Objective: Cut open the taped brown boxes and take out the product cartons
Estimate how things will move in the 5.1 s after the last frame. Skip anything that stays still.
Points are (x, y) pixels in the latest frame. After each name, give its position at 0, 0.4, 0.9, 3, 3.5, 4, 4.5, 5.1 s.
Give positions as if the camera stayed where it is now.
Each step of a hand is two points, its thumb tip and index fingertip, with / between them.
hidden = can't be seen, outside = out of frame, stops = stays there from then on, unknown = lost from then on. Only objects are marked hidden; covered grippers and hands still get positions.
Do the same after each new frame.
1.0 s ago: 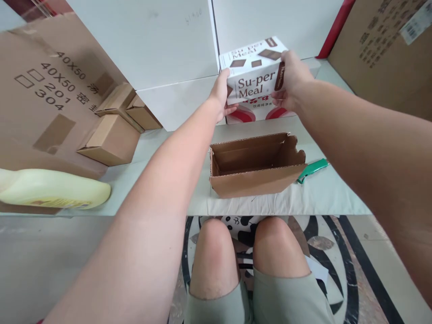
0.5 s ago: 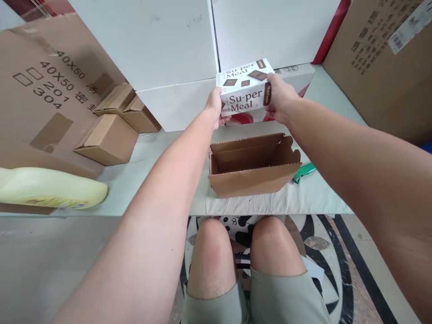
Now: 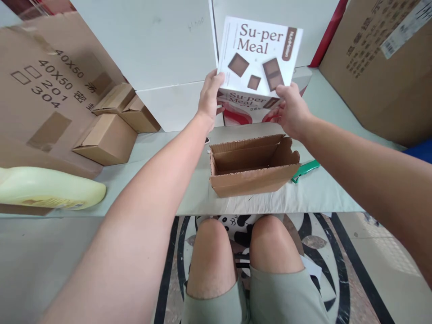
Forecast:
white Su-per Meal carton: (258, 61) (337, 120) (328, 118) (292, 91) hidden hidden hidden hidden
brown cardboard box: (252, 167) (252, 167) (250, 166) (313, 153) (349, 103) (322, 89) (318, 97) (318, 97)
left hand: (222, 66)/(226, 78) (207, 117)/(208, 120) (222, 152)/(227, 144) (196, 138)/(207, 135) (205, 142)/(213, 147) (215, 139)/(221, 151) (196, 143)/(205, 154) (142, 161)/(143, 169)
right hand: (273, 89)/(274, 89) (362, 134)/(354, 136) (315, 130)/(329, 131) (305, 169)/(343, 126) (332, 123)/(406, 101) (300, 108)/(329, 97) (272, 135)/(274, 132) (113, 149)/(113, 145)

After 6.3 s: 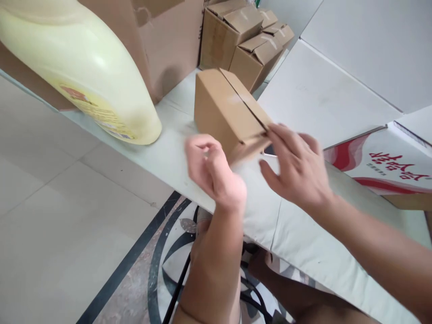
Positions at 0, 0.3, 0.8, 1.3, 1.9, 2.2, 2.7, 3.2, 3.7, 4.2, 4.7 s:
brown cardboard box: (231, 115) (306, 187) (323, 226) (316, 235) (332, 244) (338, 248) (341, 253) (337, 253) (339, 254) (336, 249) (338, 251)
green utility knife: (375, 261) (375, 261) (378, 254) outside outside outside outside outside outside outside (392, 266)
left hand: (214, 147)/(220, 153) (290, 164)/(294, 156) (371, 228)/(365, 212) (381, 268)/(367, 237) (400, 261)/(383, 249) (397, 272)/(395, 251) (401, 278)/(403, 263) (406, 283)/(406, 266) (405, 283)/(406, 266) (415, 274)/(424, 274) outside
right hand: (263, 160)/(262, 132) (359, 245)/(365, 230) (372, 262)/(371, 254) outside outside outside outside outside outside outside (379, 272)/(384, 253)

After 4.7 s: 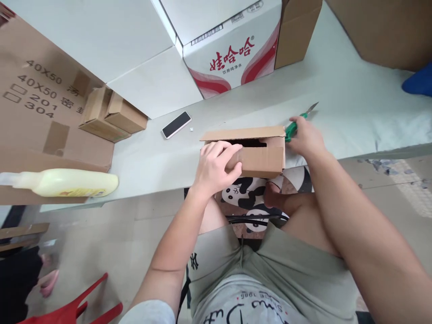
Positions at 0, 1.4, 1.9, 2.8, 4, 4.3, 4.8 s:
left hand: (237, 162)/(241, 149) (237, 157)/(240, 151) (237, 158)/(239, 149) (234, 135)/(236, 139) (207, 173)/(218, 159) (208, 177)/(211, 166) (201, 166)/(202, 159)
right hand: (285, 139)/(288, 120) (269, 147)/(274, 132) (269, 148)/(274, 132) (267, 148)/(272, 133) (269, 173)/(260, 168) (280, 179)/(262, 158) (289, 170)/(283, 167)

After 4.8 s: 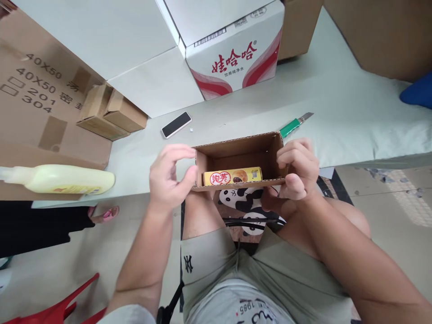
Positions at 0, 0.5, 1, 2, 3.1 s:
brown cardboard box: (239, 162) (238, 163) (245, 163) (190, 125) (190, 125)
yellow puff snack carton: (233, 176) (243, 172) (244, 132) (173, 170) (166, 141)
left hand: (199, 168)/(201, 161) (233, 177)/(247, 159) (233, 151)/(233, 130) (171, 166)/(187, 150) (149, 158)/(154, 124)
right hand: (288, 176)/(282, 172) (284, 176)/(279, 171) (269, 160)/(277, 145) (240, 153)/(241, 142) (187, 162)/(209, 144)

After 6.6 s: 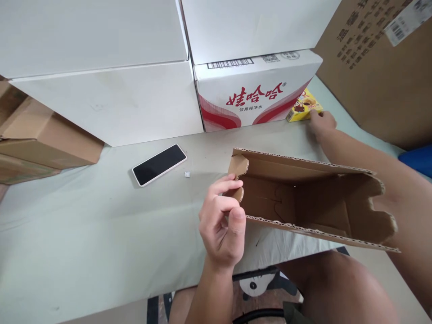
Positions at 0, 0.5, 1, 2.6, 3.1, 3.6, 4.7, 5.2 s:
brown cardboard box: (311, 198) (296, 190) (308, 222) (354, 94) (325, 78) (318, 92) stops
yellow puff snack carton: (304, 106) (304, 95) (352, 108) hidden hidden hidden hidden hidden
brown cardboard box: (54, 133) (54, 133) (54, 133) (54, 133) (54, 133) (54, 133) (62, 138) (121, 210)
left hand: (238, 206)/(244, 217) (241, 204)/(243, 216) (228, 221)/(233, 226) (213, 195)/(213, 182) (214, 190)/(221, 195) (185, 216)/(197, 224) (39, 275)/(63, 281) outside
right hand: (305, 117)/(314, 115) (298, 102)/(296, 102) (428, 250)/(363, 209) (340, 115)/(391, 93) (305, 103)/(345, 70) unknown

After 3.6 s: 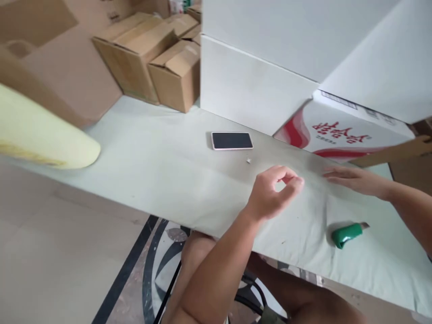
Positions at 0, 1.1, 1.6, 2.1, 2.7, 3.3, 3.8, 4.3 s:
green utility knife: (348, 234) (348, 234) (348, 234) (351, 232) (353, 230) (428, 258) (419, 263) (404, 273)
brown cardboard box: (177, 75) (179, 80) (208, 153) (315, 217) (291, 203) (318, 220) (323, 222) (322, 220)
left hand: (299, 178)/(293, 189) (208, 160)/(208, 173) (139, 156)/(133, 150) (298, 200)/(300, 194) (297, 190)/(290, 182) (294, 206)/(299, 197) (291, 198)/(298, 192) (290, 198)/(298, 192)

